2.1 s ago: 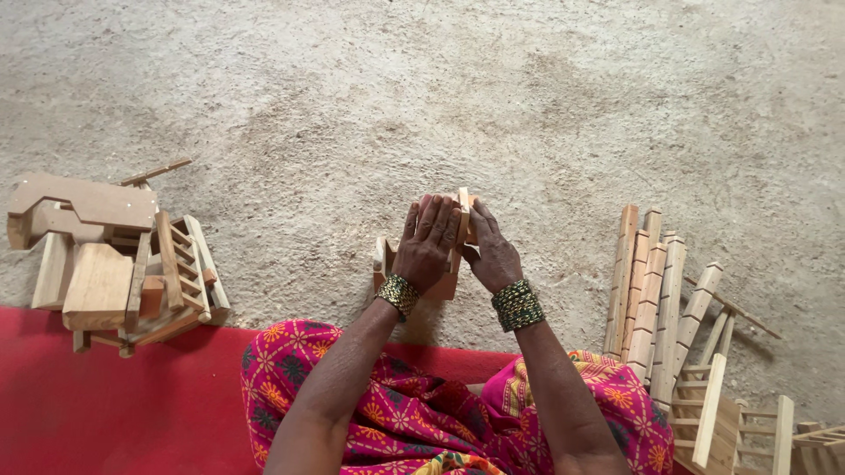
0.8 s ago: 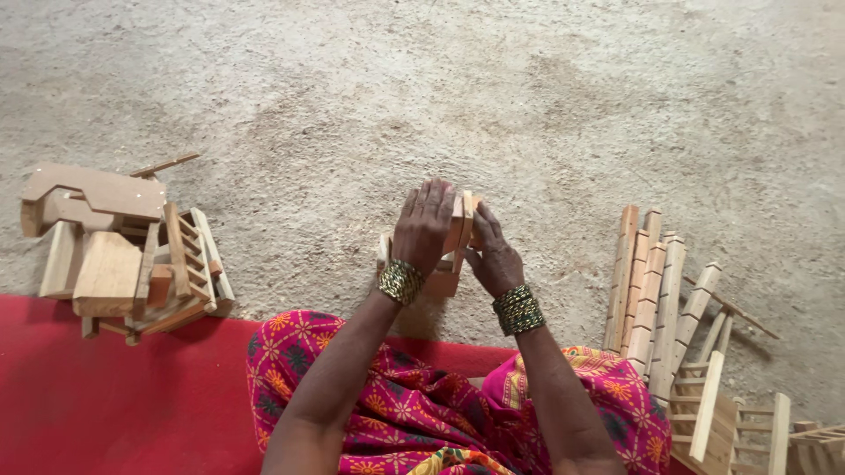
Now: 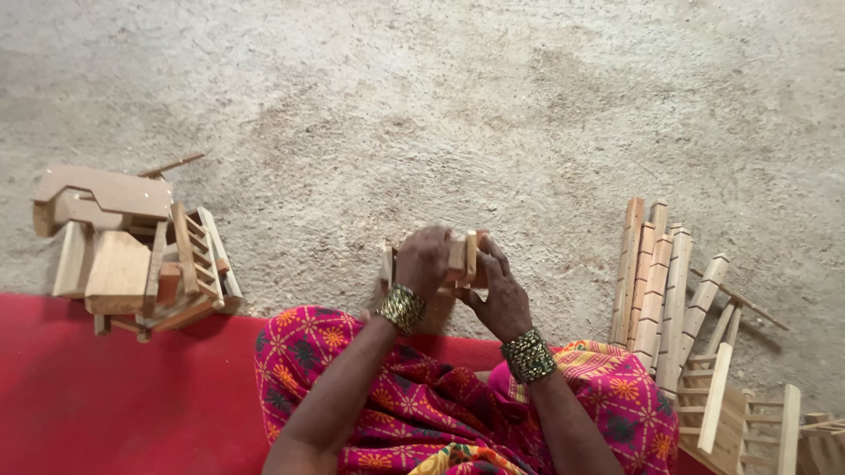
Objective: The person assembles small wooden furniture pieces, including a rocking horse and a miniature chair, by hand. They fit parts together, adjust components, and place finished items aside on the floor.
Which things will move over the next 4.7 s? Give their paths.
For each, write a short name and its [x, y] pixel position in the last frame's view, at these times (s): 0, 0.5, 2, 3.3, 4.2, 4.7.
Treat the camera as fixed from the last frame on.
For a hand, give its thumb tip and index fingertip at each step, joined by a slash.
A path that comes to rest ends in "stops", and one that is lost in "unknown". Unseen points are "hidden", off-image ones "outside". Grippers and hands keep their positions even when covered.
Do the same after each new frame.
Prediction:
wooden toy tractor with cab: [441, 264] [431, 292] [438, 299] [766, 297] [748, 370] [746, 359]
small brown sandpaper piece: hidden hidden hidden [756, 298] [716, 400] [674, 375]
left hand: [447, 239]/[445, 234] [446, 292]/[450, 283] [422, 260]/[415, 273] [743, 314]/[766, 310] [709, 382]/[715, 386] [668, 351]/[678, 361]
right hand: [453, 292]/[478, 248] [453, 323]/[490, 275] [444, 334]/[490, 280] [740, 348]/[782, 356] [762, 428]/[789, 441] [758, 380]/[771, 363]

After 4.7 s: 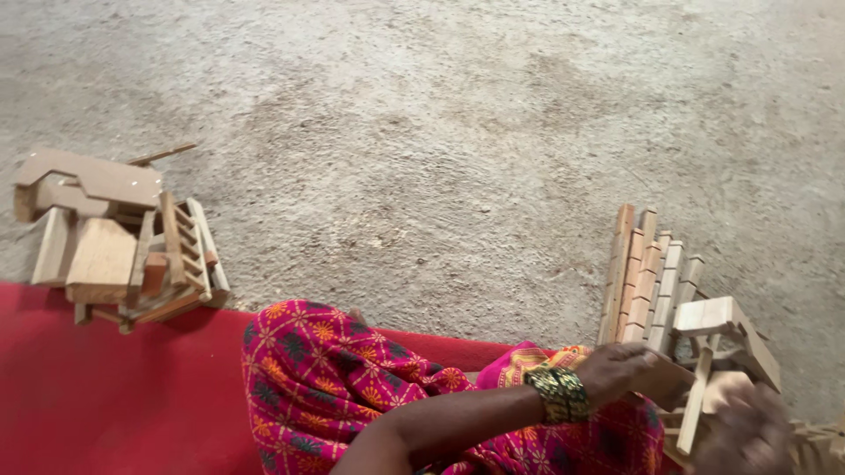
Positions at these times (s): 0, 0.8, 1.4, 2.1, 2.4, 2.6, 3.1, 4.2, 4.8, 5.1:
wooden toy tractor with cab: [98, 220] [98, 220] [103, 223] [180, 254] [209, 258] [210, 254] [214, 254] [222, 275] [239, 263] [239, 261]
wooden toy cart with T-shaped yoke: [181, 253] [181, 253] [181, 253] [211, 279] [213, 289] [212, 298] [217, 302] [199, 310] [181, 304] [181, 304]
small brown sandpaper piece: [659, 380] [425, 331] [441, 309] stops
left hand: [653, 357]/[663, 367] [433, 304]/[424, 308] [204, 240]/[160, 205] [227, 296]/[223, 285] [259, 300]/[251, 282] [244, 291]/[199, 261] [250, 281]/[197, 260] [183, 257]/[172, 249] [263, 281]/[231, 264] [260, 284]/[233, 270]
right hand: [740, 387]/[752, 370] [432, 320]/[428, 309] [446, 304]/[442, 299] stops

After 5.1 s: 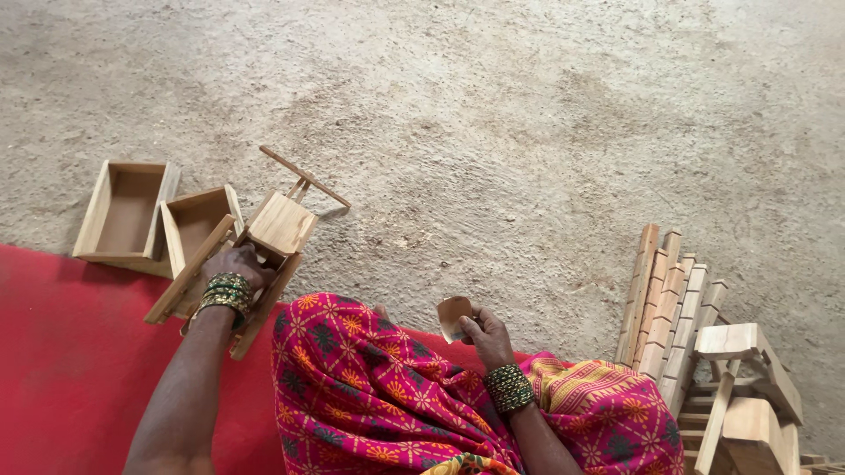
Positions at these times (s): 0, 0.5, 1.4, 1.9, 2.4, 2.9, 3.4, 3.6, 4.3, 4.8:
wooden toy tractor with cab: [264, 251] [257, 258] [204, 237] [414, 262] [462, 273] [451, 281] [457, 270] [459, 273] [480, 274] [472, 263]
small brown sandpaper piece: [454, 318] [454, 318] [386, 288] [468, 277] [506, 286] [485, 291] [481, 295] [482, 298] [499, 297] [489, 294]
left hand: [279, 275]/[254, 259] [269, 293]/[252, 252] [243, 272]/[213, 222] [425, 286]/[420, 244] [470, 288]/[475, 266] [462, 296]/[458, 268] [472, 307]/[457, 256] [471, 317]/[462, 261] [487, 325]/[483, 293] [463, 288]/[456, 270]
right hand: [460, 312]/[456, 304] [458, 313]/[455, 304] [397, 284]/[384, 274] [468, 278]/[451, 263] [505, 281]/[497, 278] [486, 290]/[483, 283] [476, 295]/[474, 276] [477, 296]/[475, 280] [490, 296]/[489, 278] [490, 292]/[491, 280]

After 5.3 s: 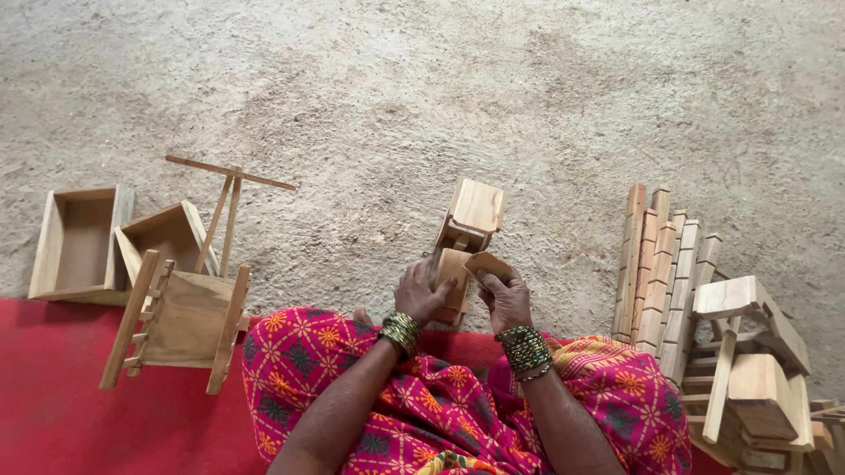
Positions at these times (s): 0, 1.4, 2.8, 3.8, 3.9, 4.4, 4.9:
small brown sandpaper piece: [487, 267] [469, 200] [471, 207] [473, 194] [473, 195] [474, 207] [476, 205]
left hand: [455, 280]/[427, 257] [476, 302]/[455, 251] [478, 303]/[457, 254] [498, 233]/[480, 185] [502, 236]/[480, 186] [493, 264]/[481, 210] [500, 250]/[485, 197]
right hand: [482, 268]/[491, 257] [441, 227]/[471, 190] [464, 234]/[478, 196] [439, 332]/[450, 283] [435, 339]/[443, 282] [440, 338]/[437, 278] [450, 331]/[437, 279]

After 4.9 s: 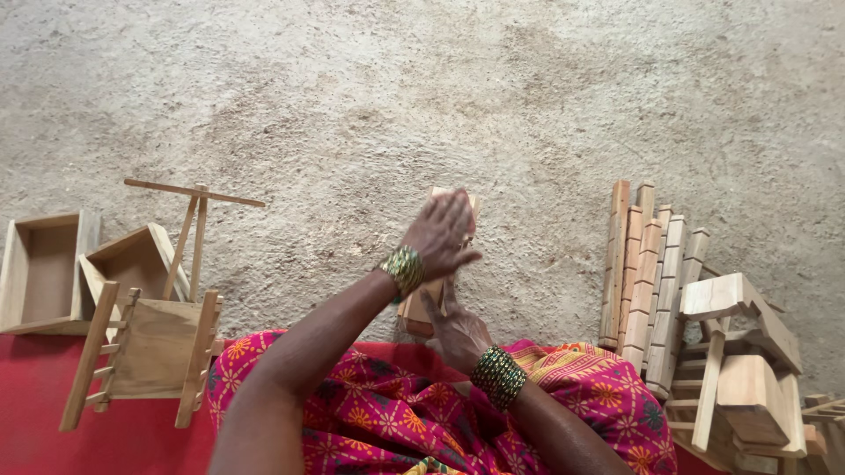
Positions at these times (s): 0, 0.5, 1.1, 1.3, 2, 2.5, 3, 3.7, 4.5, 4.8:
small brown sandpaper piece: [459, 207] [461, 210] [456, 204] [462, 198] [455, 198] [441, 230] [428, 264] [437, 254] [434, 255] hidden
left hand: [486, 253]/[469, 199] [481, 257]/[468, 206] [486, 243]/[461, 192] [502, 238]/[471, 186] [478, 241]/[466, 195] [448, 256]/[454, 237] [459, 321]/[435, 265] [461, 317]/[447, 251] [460, 294]/[434, 237] [446, 305]/[415, 266]
right hand: [440, 337]/[425, 285] [432, 337]/[424, 284] [444, 335]/[424, 279] [443, 334]/[426, 279] [428, 327]/[421, 278] [440, 332]/[432, 278] [460, 311]/[466, 277] [471, 312]/[474, 278] [465, 312]/[468, 276] [448, 315]/[453, 286]

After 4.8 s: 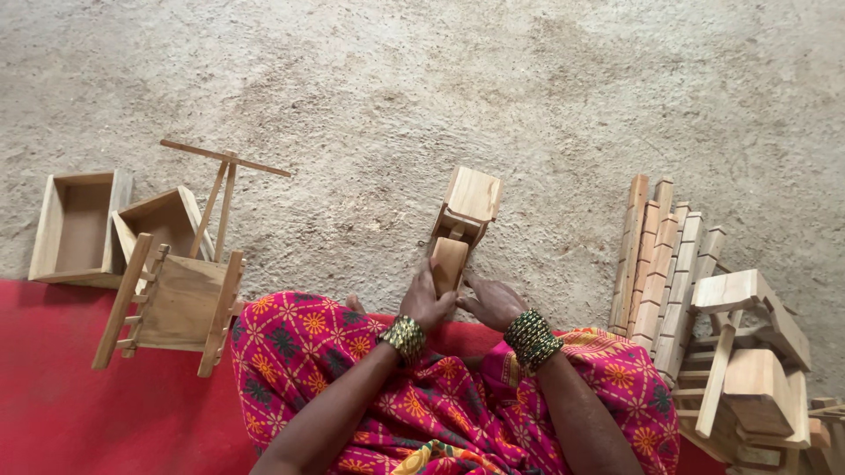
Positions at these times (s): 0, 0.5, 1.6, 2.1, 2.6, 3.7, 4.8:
small brown sandpaper piece: hidden hidden hidden hidden hidden [442, 262] [426, 302]
left hand: [455, 292]/[427, 252] [446, 251]/[438, 248] [452, 306]/[457, 277] [457, 299]/[458, 271] [464, 289]/[475, 266] [457, 302]/[448, 281] [455, 292]/[411, 284]
right hand: [457, 301]/[463, 273] [454, 297]/[458, 266] [488, 287]/[496, 257] [487, 288]/[495, 258] [485, 289]/[493, 258] [488, 288]/[494, 257] [482, 290]/[487, 260]

